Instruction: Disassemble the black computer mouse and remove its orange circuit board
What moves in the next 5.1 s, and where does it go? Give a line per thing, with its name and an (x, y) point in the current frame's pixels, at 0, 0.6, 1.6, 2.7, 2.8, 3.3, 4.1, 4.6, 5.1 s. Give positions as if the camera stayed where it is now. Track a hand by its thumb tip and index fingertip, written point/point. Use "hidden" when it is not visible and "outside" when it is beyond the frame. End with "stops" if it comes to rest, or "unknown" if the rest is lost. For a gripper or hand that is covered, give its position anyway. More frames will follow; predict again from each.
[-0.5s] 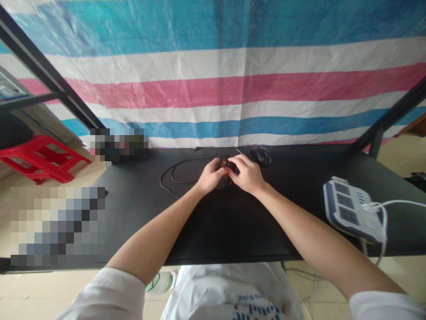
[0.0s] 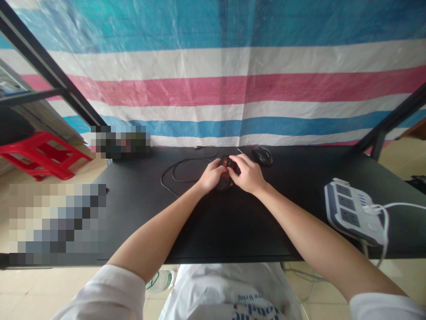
left hand: (227, 169)/(227, 164) (229, 169)/(228, 165) (227, 169)/(227, 167) (231, 179)/(230, 179) (231, 179)/(230, 178) (231, 178)/(229, 176) (229, 177)/(229, 175) (227, 169)/(226, 166) (227, 169)/(226, 166)
right hand: (229, 166)/(227, 158) (230, 167)/(226, 159) (230, 167)/(225, 161) (264, 147)/(259, 146) (265, 149)/(259, 147) (249, 155)/(245, 153) (257, 155)/(254, 148) (235, 163)/(233, 161) (225, 173)/(226, 172)

